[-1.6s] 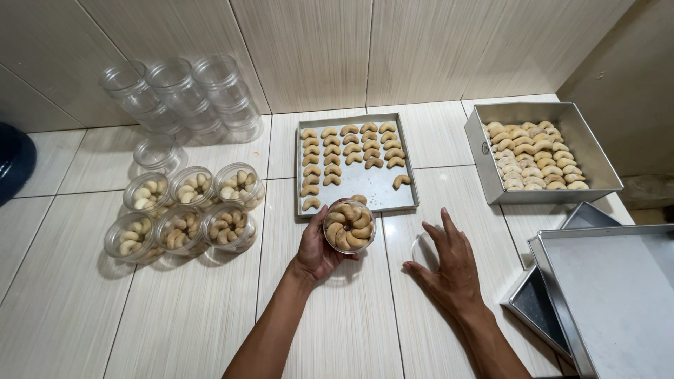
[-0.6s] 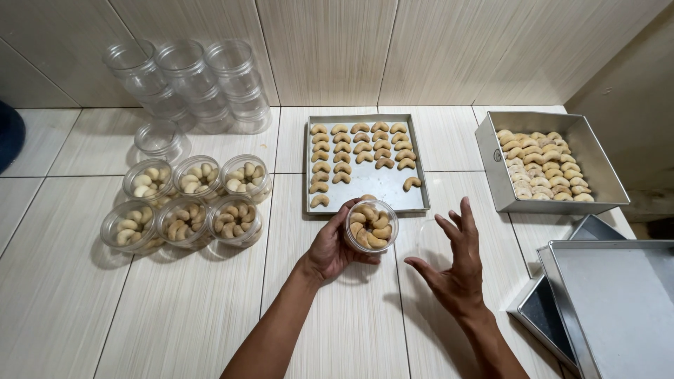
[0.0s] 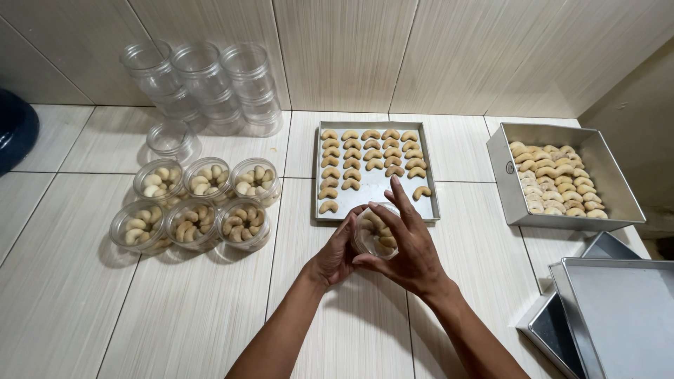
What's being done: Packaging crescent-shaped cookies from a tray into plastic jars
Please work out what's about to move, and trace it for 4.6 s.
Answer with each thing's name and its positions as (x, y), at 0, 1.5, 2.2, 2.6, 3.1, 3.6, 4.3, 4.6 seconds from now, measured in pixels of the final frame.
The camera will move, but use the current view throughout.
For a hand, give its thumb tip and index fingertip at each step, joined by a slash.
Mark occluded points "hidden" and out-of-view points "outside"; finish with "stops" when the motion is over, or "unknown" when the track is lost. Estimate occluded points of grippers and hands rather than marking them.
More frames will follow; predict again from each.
clear plastic jar filled with cookies: (374, 234) (378, 238) (381, 250) (381, 244) (378, 250) stops
clear round plastic lid: (378, 233) (383, 234) (385, 247) (385, 239) (382, 246) stops
left hand: (352, 213)/(373, 205) (359, 221)/(378, 210) (369, 225)/(391, 212) (364, 221)/(383, 216) (367, 224)/(390, 219) (363, 219)/(384, 219) (368, 226)/(388, 221) (366, 221)/(388, 226)
right hand: (349, 260)/(369, 204) (348, 250)/(385, 203) (354, 272)/(372, 215) (363, 253)/(394, 205) (361, 261)/(376, 219) (380, 250)/(394, 207) (368, 245)/(389, 213) (377, 256)/(385, 213)

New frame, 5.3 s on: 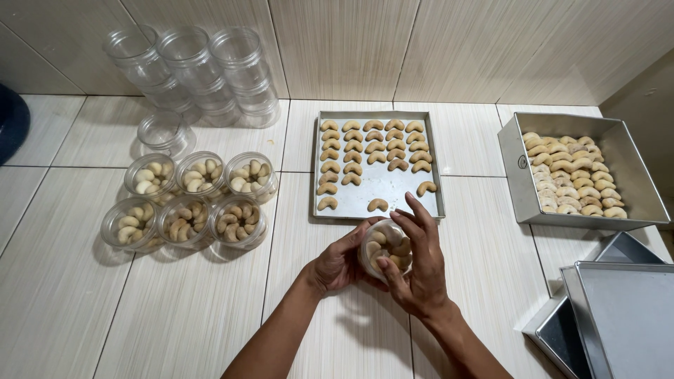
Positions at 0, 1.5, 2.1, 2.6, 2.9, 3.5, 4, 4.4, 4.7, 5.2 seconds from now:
clear plastic jar filled with cookies: (384, 251) (386, 255) (385, 258) (384, 255) (386, 252) (374, 250) (376, 261) (353, 268) (354, 272) (333, 281)
clear round plastic lid: (388, 248) (391, 254) (388, 258) (387, 254) (389, 250) (374, 249) (377, 259) (353, 268) (354, 271) (333, 280)
left hand: (365, 223)/(389, 223) (371, 235)/(396, 224) (369, 236)/(396, 227) (366, 227)/(394, 224) (369, 226)/(398, 224) (363, 234)/(386, 223) (373, 243)/(394, 232) (336, 261)/(348, 245) (338, 264)/(352, 245) (354, 319)/(334, 274)
right hand: (380, 257)/(393, 215) (380, 251)/(393, 216) (385, 260)/(386, 226) (374, 267)/(384, 222) (361, 263)/(391, 219) (426, 227)/(427, 195) (426, 217)/(429, 194) (429, 216)/(431, 194) (424, 214)/(429, 195) (417, 214)/(422, 198)

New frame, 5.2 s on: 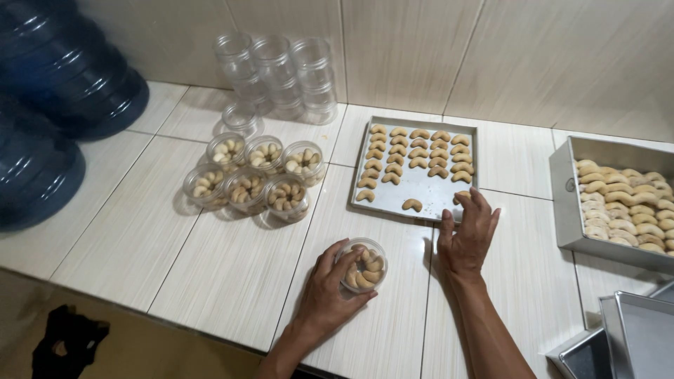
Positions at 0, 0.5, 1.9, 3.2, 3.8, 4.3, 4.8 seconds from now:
clear plastic jar filled with cookies: (360, 266) (280, 255) (190, 224) hidden (196, 224) stops
clear round plastic lid: (360, 265) (278, 253) (185, 221) hidden (190, 220) stops
empty clear plastic jar: (241, 120) (241, 120) (241, 120) (243, 109) (122, 172) (173, 283) (402, 244)
clear round plastic lid: (239, 115) (239, 115) (239, 115) (242, 105) (118, 165) (166, 282) (403, 242)
left hand: (373, 297)/(361, 250) (297, 272)/(274, 242) (209, 234)/(182, 213) (256, 120)/(226, 102) (144, 169)/(98, 157) (200, 297)/(137, 252) (411, 273)/(404, 208)

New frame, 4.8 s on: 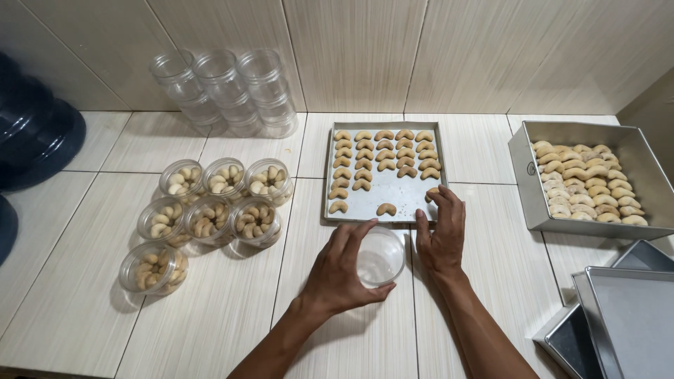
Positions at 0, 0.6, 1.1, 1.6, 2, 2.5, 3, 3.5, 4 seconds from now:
empty clear plastic jar: (377, 258) (388, 247) (388, 246) (387, 247) (386, 247) (386, 248) (384, 253) (385, 256) (393, 252)
clear round plastic lid: (378, 256) (389, 246) (389, 245) (388, 246) (387, 246) (387, 247) (384, 251) (386, 254) (396, 251)
left hand: (390, 286)/(374, 222) (396, 273)/(390, 215) (399, 275)/(384, 213) (399, 279)/(379, 214) (396, 279)/(379, 216) (397, 282)/(379, 215) (394, 273)/(380, 222) (394, 287)/(384, 225) (370, 246)/(383, 220)
right hand: (421, 212)/(429, 195) (415, 212)/(425, 195) (417, 212)/(425, 196) (420, 189)/(413, 201) (415, 193)/(409, 183) (417, 201)/(409, 188) (380, 257)/(392, 223) (362, 274)/(383, 224) (367, 266)/(397, 218)

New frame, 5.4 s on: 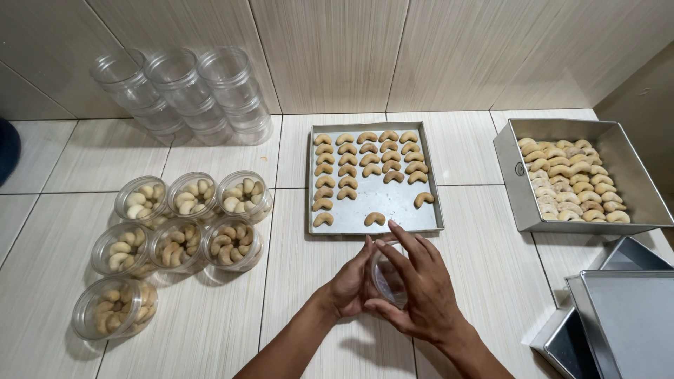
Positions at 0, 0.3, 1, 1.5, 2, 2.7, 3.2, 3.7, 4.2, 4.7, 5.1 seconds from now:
clear round plastic lid: (394, 274) (394, 265) (399, 262) (394, 267) (400, 266) (393, 264) (418, 255) (468, 256) (457, 256) (459, 257) (466, 256)
left hand: (370, 233)/(407, 234) (367, 234)/(392, 232) (366, 234)/(393, 236) (370, 234)/(398, 233) (370, 235)/(394, 237) (368, 233)/(396, 232) (365, 231)/(391, 232) (375, 250)/(391, 233) (369, 246)/(387, 237) stops
right hand: (363, 303)/(379, 242) (380, 275)/(389, 231) (363, 326)/(359, 278) (379, 288)/(388, 235) (354, 324)/(347, 283) (361, 283)/(384, 234) (380, 274)/(421, 224) (442, 257)/(481, 223) (429, 261)/(462, 224) (437, 250)/(460, 224) (405, 185)/(406, 199)

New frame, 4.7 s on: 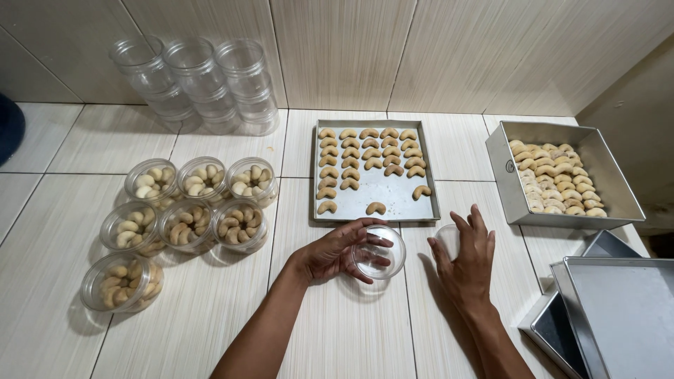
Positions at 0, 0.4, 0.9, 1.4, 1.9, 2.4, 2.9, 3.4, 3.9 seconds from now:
right hand: (431, 239)/(453, 215) (403, 178)/(403, 192) (401, 169)/(398, 169) (395, 191)/(395, 181) (401, 181)/(403, 179) (414, 174)/(419, 175) (407, 187)/(407, 177) (381, 207)/(378, 199) (385, 208)/(383, 201)

